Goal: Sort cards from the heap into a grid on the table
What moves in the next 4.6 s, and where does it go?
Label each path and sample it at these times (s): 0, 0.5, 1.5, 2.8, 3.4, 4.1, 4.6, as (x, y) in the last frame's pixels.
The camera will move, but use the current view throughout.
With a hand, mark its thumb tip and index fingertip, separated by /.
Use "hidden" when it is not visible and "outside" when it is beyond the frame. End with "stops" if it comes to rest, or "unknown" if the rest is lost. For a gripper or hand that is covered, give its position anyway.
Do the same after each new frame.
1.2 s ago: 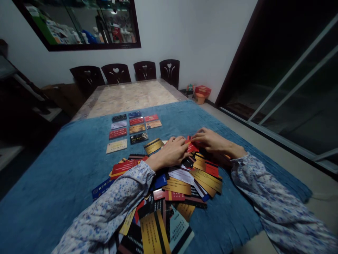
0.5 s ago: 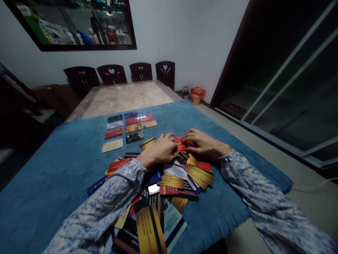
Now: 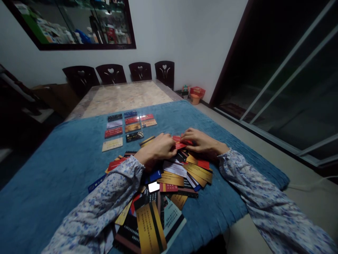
small stack of red cards: (180, 143) (177, 140) (177, 139) (176, 136) (173, 139) (173, 139) (173, 136)
left hand: (175, 149)/(172, 153) (168, 141)/(168, 147) (164, 141)/(166, 145) (173, 137)/(175, 135) (164, 139)/(167, 139) (163, 138)/(168, 135) (162, 136)/(167, 133)
right hand: (184, 147)/(180, 146) (186, 142)/(181, 143) (184, 140)/(182, 141) (174, 135)/(175, 134) (177, 139)/(176, 136) (178, 144)/(174, 134) (176, 141)/(176, 131)

